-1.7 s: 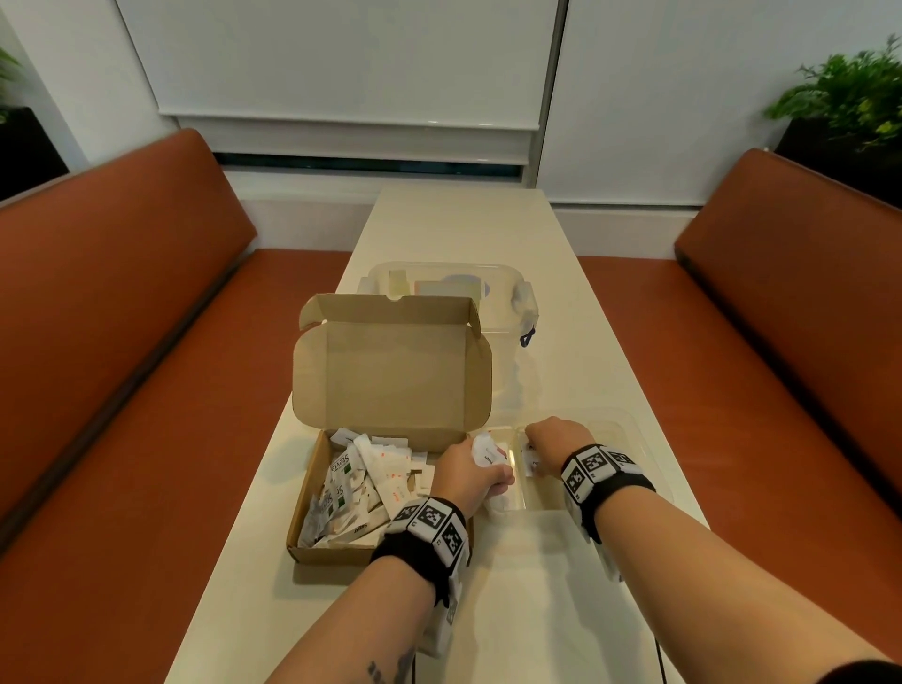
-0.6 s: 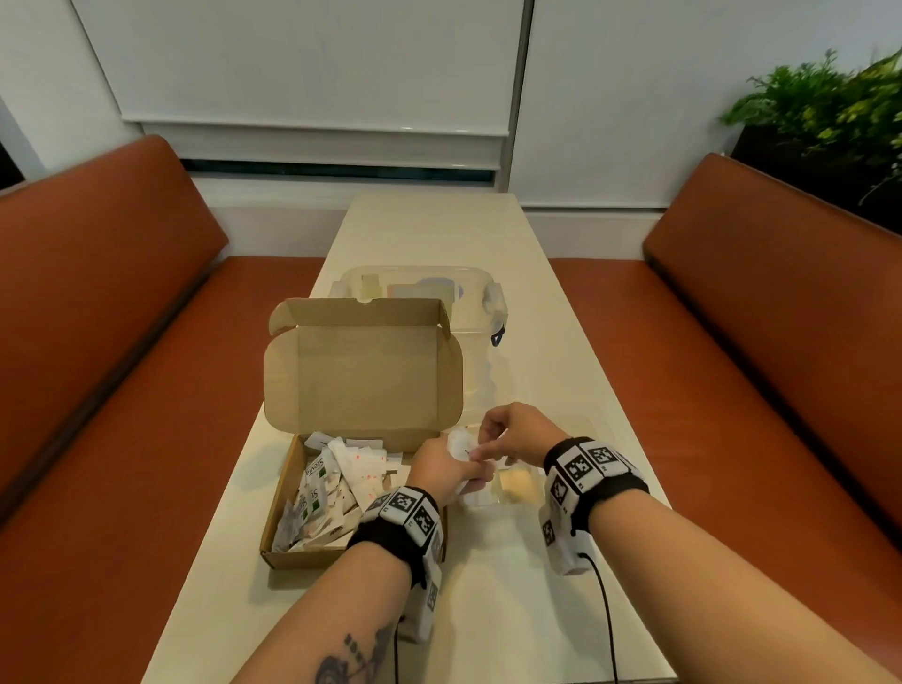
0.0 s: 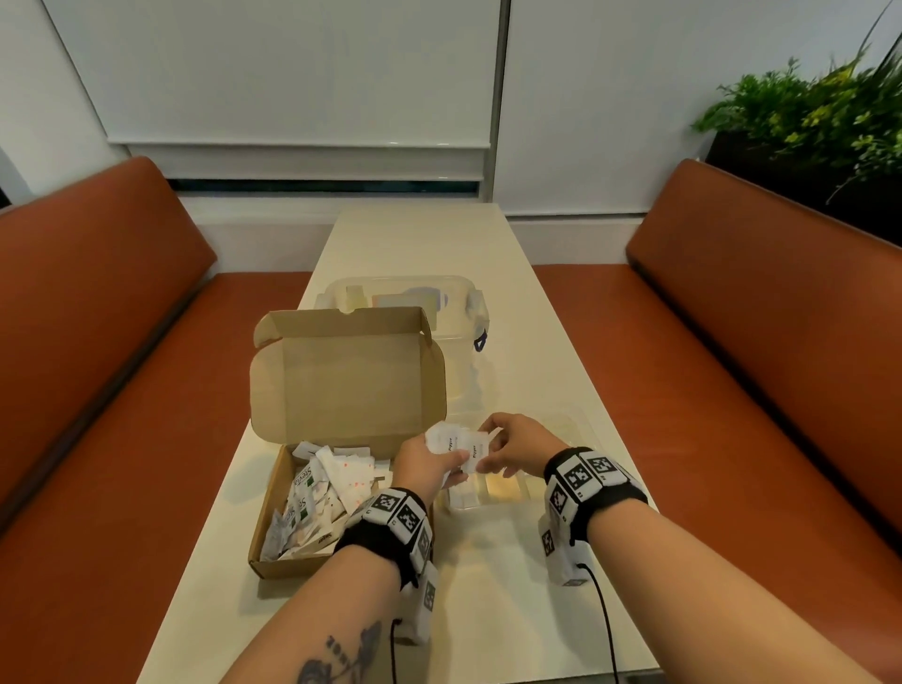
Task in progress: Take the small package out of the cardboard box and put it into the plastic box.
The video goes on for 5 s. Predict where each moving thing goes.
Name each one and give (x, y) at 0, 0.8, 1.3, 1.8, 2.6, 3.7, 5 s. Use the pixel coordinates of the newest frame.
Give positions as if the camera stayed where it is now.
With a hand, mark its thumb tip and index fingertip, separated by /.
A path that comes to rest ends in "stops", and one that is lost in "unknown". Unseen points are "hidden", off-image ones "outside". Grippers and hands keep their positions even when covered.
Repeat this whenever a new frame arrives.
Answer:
small white packet: (476, 447) (495, 448) (491, 449) (489, 450) hidden hidden hidden
left hand: (467, 455)/(458, 435) (463, 457)/(455, 446) (464, 457)/(455, 446) (463, 457)/(455, 450) (463, 455)/(455, 439) (457, 465)/(453, 461) (456, 475)/(465, 462)
right hand: (475, 466)/(477, 436) (510, 439)/(506, 439) (503, 455)/(501, 449) (503, 449)/(497, 443) (474, 451)/(493, 446) (501, 461)/(499, 456) (459, 465)/(470, 461)

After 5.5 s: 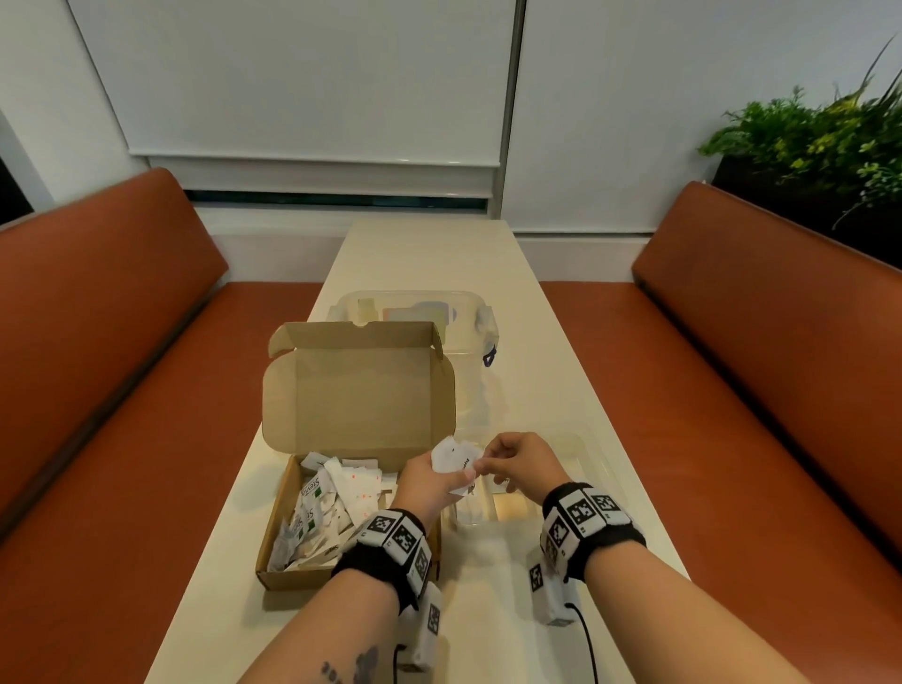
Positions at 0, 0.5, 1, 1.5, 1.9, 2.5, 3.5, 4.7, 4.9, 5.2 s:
small white packet: hidden (476, 447) (478, 446) (498, 456) (498, 469) (498, 479) hidden hidden hidden hidden
small white packet: hidden hidden hidden hidden hidden hidden (469, 472) (501, 471) (501, 480) (502, 484)
left hand: (473, 476)/(468, 455) (468, 459)/(463, 447) (463, 457)/(461, 448) (459, 461)/(460, 453) (459, 466)/(460, 458) (459, 465)/(459, 456) (458, 461)/(467, 454) (448, 455)/(453, 444) stops
right hand: (475, 462)/(483, 464) (474, 452)/(485, 452) (481, 455)/(482, 449) (510, 456)/(503, 448) (507, 476)/(502, 471) (505, 477)/(499, 475) (474, 458)/(484, 463) (514, 460)/(516, 468) (514, 469)/(514, 479) (510, 469)/(502, 471)

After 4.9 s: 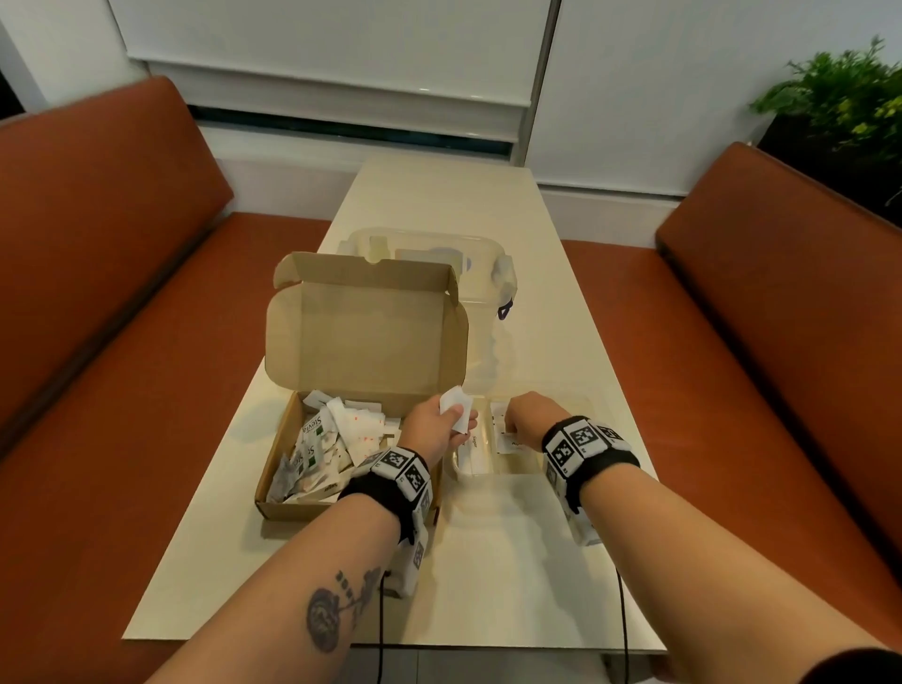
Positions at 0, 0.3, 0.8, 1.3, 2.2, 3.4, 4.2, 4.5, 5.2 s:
small white packet: hidden hidden hidden (488, 413) (506, 429) (507, 437) stops
small white packet: hidden hidden hidden hidden hidden (472, 409) (562, 418) (541, 428) (539, 430)
left hand: (454, 406)/(460, 396) (454, 407)/(460, 398) (467, 415)/(463, 397) (472, 414)/(473, 406) (462, 407)/(467, 407) (483, 416)/(488, 419) (450, 423)/(439, 422) stops
right hand: (520, 425)/(519, 435) (515, 425)/(508, 426) (486, 402)/(487, 401) (497, 403)/(493, 395) (527, 416)/(517, 415) (482, 406)/(485, 404) (559, 413)/(558, 409) (552, 421)/(538, 421) (548, 422)/(536, 424)

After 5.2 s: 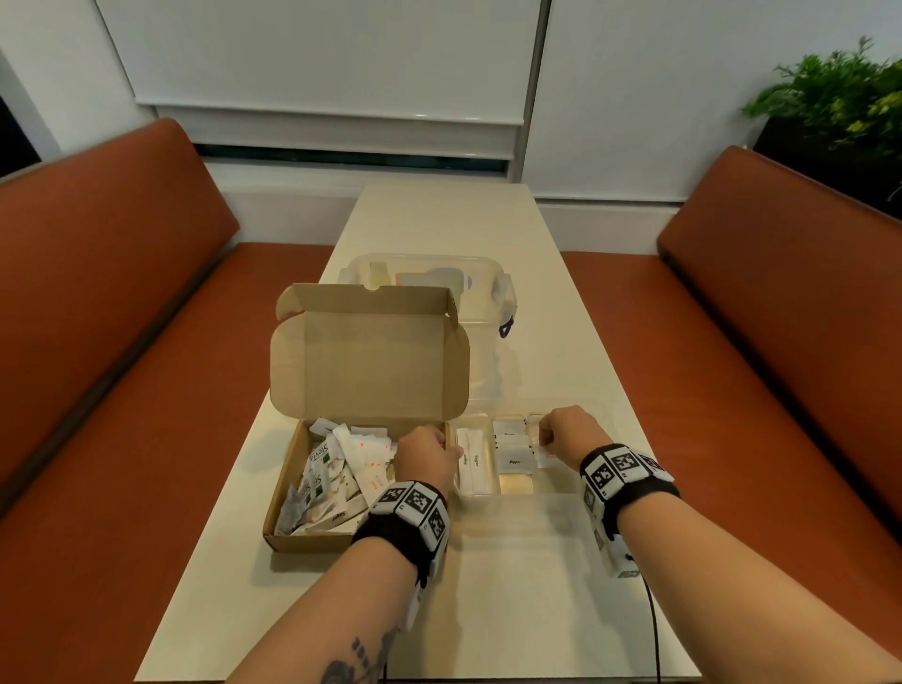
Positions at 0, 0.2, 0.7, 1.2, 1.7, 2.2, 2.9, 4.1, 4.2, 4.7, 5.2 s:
large bunch of white packets: (347, 471) (347, 471) (347, 471) (347, 471) (351, 459) (362, 451) (337, 437) (378, 414) (371, 422) (361, 427) (380, 434)
left hand: (456, 442)/(442, 439) (457, 443)/(442, 440) (456, 444)/(443, 438) (370, 470)/(322, 431) (387, 474)/(327, 438) (353, 464)/(337, 439) (376, 405)/(371, 392) (371, 407)/(385, 401) (366, 401)/(398, 400) (397, 422)/(401, 413) (410, 438)/(421, 435)
right hand: (556, 439)/(543, 442) (557, 438)/(544, 441) (542, 433)/(537, 423) (411, 456)/(411, 455) (409, 471)/(406, 464) (404, 476)/(403, 465) (389, 436)/(398, 427) (418, 409)/(417, 409) (407, 418)/(407, 418) (408, 411)/(413, 411) (404, 437)/(415, 425)

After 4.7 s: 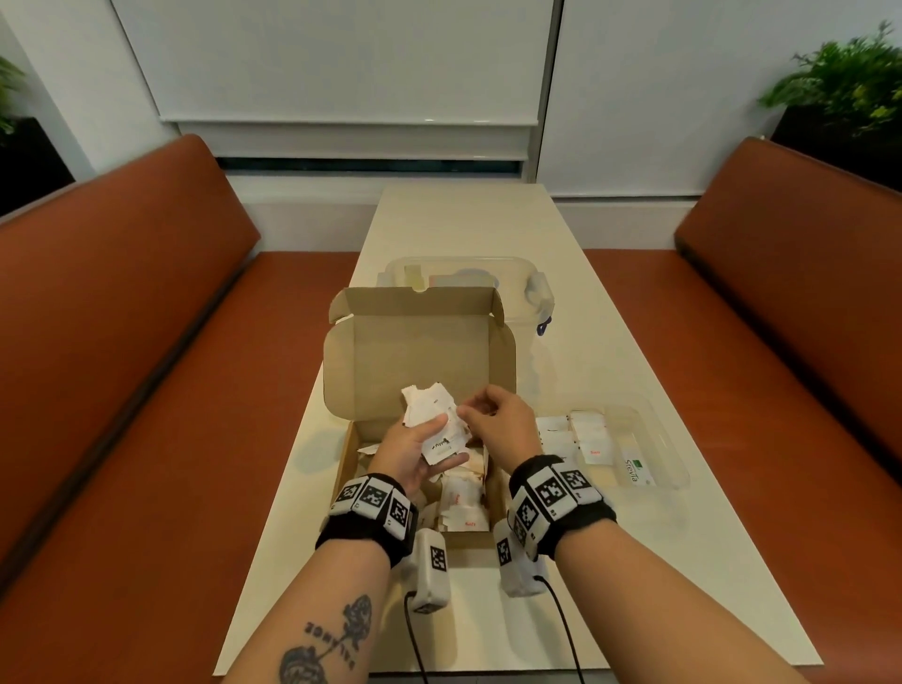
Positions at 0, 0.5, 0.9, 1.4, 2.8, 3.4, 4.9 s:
large bunch of white packets: (435, 423) (453, 429) (462, 417) (483, 417) (514, 442) (520, 436) (523, 441)
small white packet: hidden hidden hidden (514, 414) (548, 438) (558, 456) hidden
small white packet: hidden hidden hidden hidden hidden (529, 420) (555, 448)
left hand: (447, 420)/(447, 412) (461, 436)/(469, 432) (465, 412)/(470, 406) (479, 404)/(478, 395) (505, 433)/(502, 422) (526, 437)/(518, 417) (525, 454)/(508, 428)
right hand: (458, 409)/(463, 409) (455, 435)/(464, 423) (458, 442)/(468, 419) (510, 419)/(518, 408) (568, 445)/(560, 431) (525, 423)/(535, 415) (569, 445)/(555, 445)

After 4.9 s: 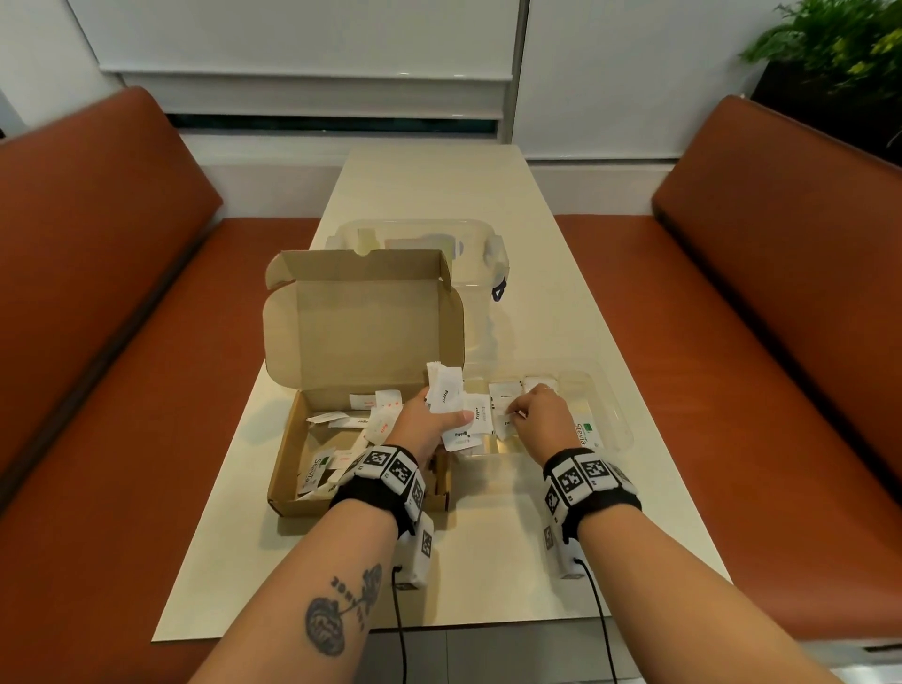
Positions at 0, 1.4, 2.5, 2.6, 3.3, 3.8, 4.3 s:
right hand: (520, 410)/(508, 411) (519, 411)/(512, 399) (507, 400)/(514, 393) (525, 397)/(533, 388) (518, 422)/(516, 409) (510, 382)/(516, 381) (501, 402)/(510, 394)

